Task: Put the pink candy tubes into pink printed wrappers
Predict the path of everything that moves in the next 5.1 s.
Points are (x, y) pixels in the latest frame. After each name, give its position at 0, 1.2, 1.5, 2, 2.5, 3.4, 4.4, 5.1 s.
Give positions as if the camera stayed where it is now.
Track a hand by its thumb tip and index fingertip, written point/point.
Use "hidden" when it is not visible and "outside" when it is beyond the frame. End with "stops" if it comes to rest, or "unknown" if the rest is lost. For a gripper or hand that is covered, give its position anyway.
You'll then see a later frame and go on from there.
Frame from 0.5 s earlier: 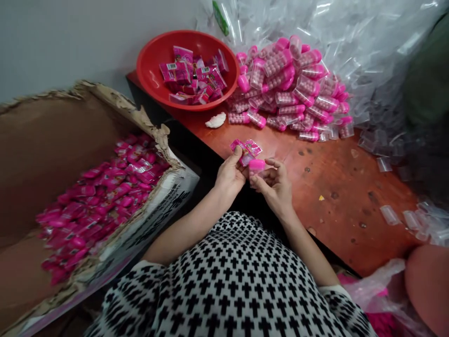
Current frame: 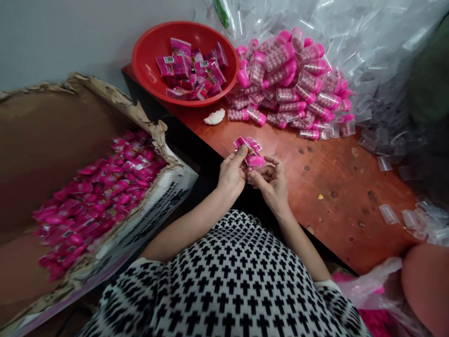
pink-capped candy tube: (255, 168) (259, 168) (255, 161) (249, 160) (225, 144) hidden hidden hidden
pink printed wrapper: (246, 149) (258, 147) (249, 143) (244, 145) (222, 141) hidden hidden hidden
pink-capped candy tube: (347, 124) (347, 124) (347, 124) (347, 124) (347, 124) (347, 124) (338, 134) (253, 166)
pink printed wrapper: hidden hidden hidden hidden hidden (260, 149) (237, 145) (235, 145)
left hand: (248, 144)/(247, 152) (264, 157)/(261, 165) (258, 151)/(257, 158) (254, 152)/(252, 157) (225, 150)/(230, 157) (254, 155)/(254, 144) (233, 140)/(234, 143) (234, 139)/(237, 145)
right hand: (251, 172)/(264, 160) (260, 167)/(271, 154) (257, 174)/(267, 161) (250, 178)/(257, 166) (247, 171)/(258, 162) (261, 149)/(269, 141) (328, 141)/(331, 140) (251, 175)/(255, 170)

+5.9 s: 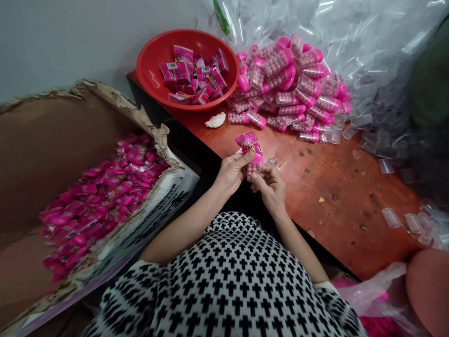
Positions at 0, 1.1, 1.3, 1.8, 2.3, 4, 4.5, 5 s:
pink-capped candy tube: (254, 164) (245, 155) (162, 137) hidden hidden hidden hidden hidden
pink printed wrapper: (249, 146) (242, 150) (157, 136) hidden hidden hidden hidden hidden
pink printed wrapper: hidden hidden hidden hidden (253, 155) (227, 153) (234, 153) (234, 151)
left hand: (256, 152)/(254, 160) (249, 160)/(249, 165) (165, 148)/(196, 140) (249, 153)/(251, 149) (255, 158)/(253, 149) (223, 145)/(226, 148) (232, 146)/(235, 149) (235, 146)/(239, 152)
right hand: (253, 174)/(256, 171) (250, 168)/(256, 164) (257, 164)/(263, 161) (266, 163)/(268, 166) (260, 154)/(266, 145) unknown

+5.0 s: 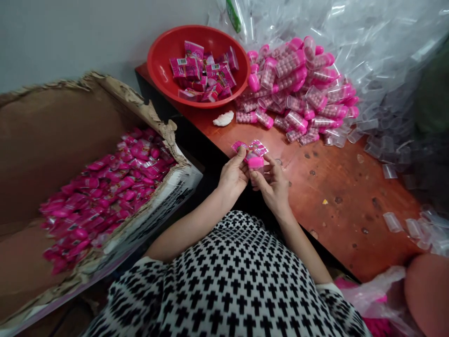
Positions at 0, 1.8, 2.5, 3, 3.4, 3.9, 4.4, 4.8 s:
pink-capped candy tube: hidden (262, 161) (260, 160) (242, 147) hidden hidden hidden hidden
pink printed wrapper: (243, 151) (256, 146) (254, 144) (236, 144) hidden hidden hidden hidden
pink-capped candy tube: (293, 135) (293, 135) (293, 135) (293, 135) (293, 135) (293, 135) (293, 135) (290, 146)
pink printed wrapper: hidden hidden hidden hidden hidden (261, 151) (262, 156) (252, 161)
left hand: (244, 145)/(247, 151) (267, 155)/(261, 164) (263, 154)/(260, 160) (241, 157)/(241, 160) (257, 159)/(254, 146) (258, 155)/(260, 150) (266, 162)/(261, 163) (255, 152)/(250, 159)

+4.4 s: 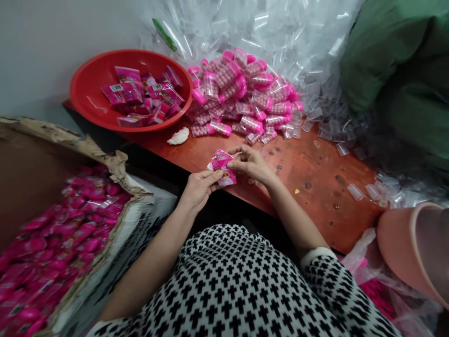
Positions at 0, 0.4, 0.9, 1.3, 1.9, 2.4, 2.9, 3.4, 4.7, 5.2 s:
pink-capped candy tube: (253, 138) (251, 150) (247, 169) (228, 181) (227, 178) (226, 177) (227, 179) (223, 180) (156, 173) hidden
pink printed wrapper: (222, 167) (214, 174) (207, 172) (211, 169) (216, 162) (216, 158) (219, 162) (218, 167) (151, 171) hidden
left hand: (226, 172)/(225, 173) (214, 164)/(213, 171) (201, 164)/(201, 168) (210, 163)/(213, 169) (225, 171)/(224, 180) (226, 171)/(226, 181) (227, 176)/(226, 185) (227, 181)/(228, 189) (163, 181)/(184, 178) (205, 152)/(197, 141)
right hand: (228, 162)/(231, 154) (249, 132)/(261, 131) (244, 166)/(246, 168) (223, 185)/(228, 183) (223, 182)/(227, 187) (225, 181)/(229, 189) (226, 182)/(228, 190) (224, 186)/(225, 194) (217, 182)/(224, 185) (234, 175)/(239, 182)

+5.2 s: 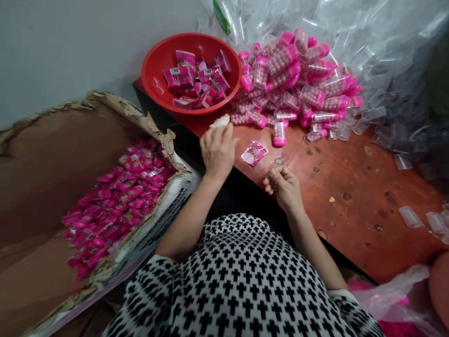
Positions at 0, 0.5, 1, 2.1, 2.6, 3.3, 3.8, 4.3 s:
pink-capped candy tube: (279, 134) (279, 134) (279, 134) (285, 150) (259, 170) (263, 168) (263, 167) (260, 164)
pink printed wrapper: (255, 153) (255, 153) (260, 151) (238, 158) (249, 153) (259, 149) (262, 146) (259, 143)
left hand: (243, 140)/(237, 128) (233, 132)/(226, 118) (255, 156)/(257, 149) (237, 148)/(237, 153) (253, 147)/(253, 158) (269, 158)/(262, 165) stops
right hand: (270, 168)/(272, 176) (275, 170)/(275, 178) (271, 154)/(275, 154) (274, 154)/(278, 152) (253, 173)/(256, 176) (257, 171)/(255, 174) (255, 168)/(254, 173) (257, 169)/(256, 169)

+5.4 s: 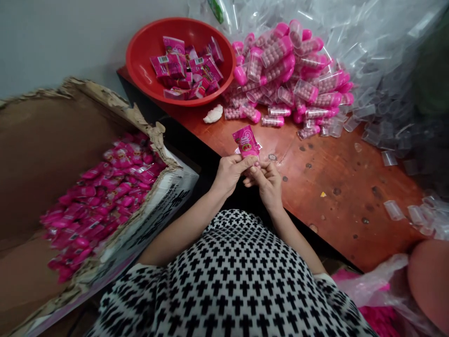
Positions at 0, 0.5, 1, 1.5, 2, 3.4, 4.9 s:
pink printed wrapper: hidden hidden hidden hidden hidden (250, 147) (232, 146)
left hand: (258, 157)/(254, 165) (255, 152)/(253, 160) (255, 145)/(254, 156) (257, 154)/(254, 162) (258, 161)/(254, 166) (247, 147)/(250, 143) (229, 141)/(230, 143)
right hand: (251, 167)/(255, 166) (249, 170)/(252, 168) (250, 165)/(254, 164) (252, 166)/(256, 166) (252, 168)/(255, 168) (261, 159)/(263, 163) (299, 137)/(309, 134)

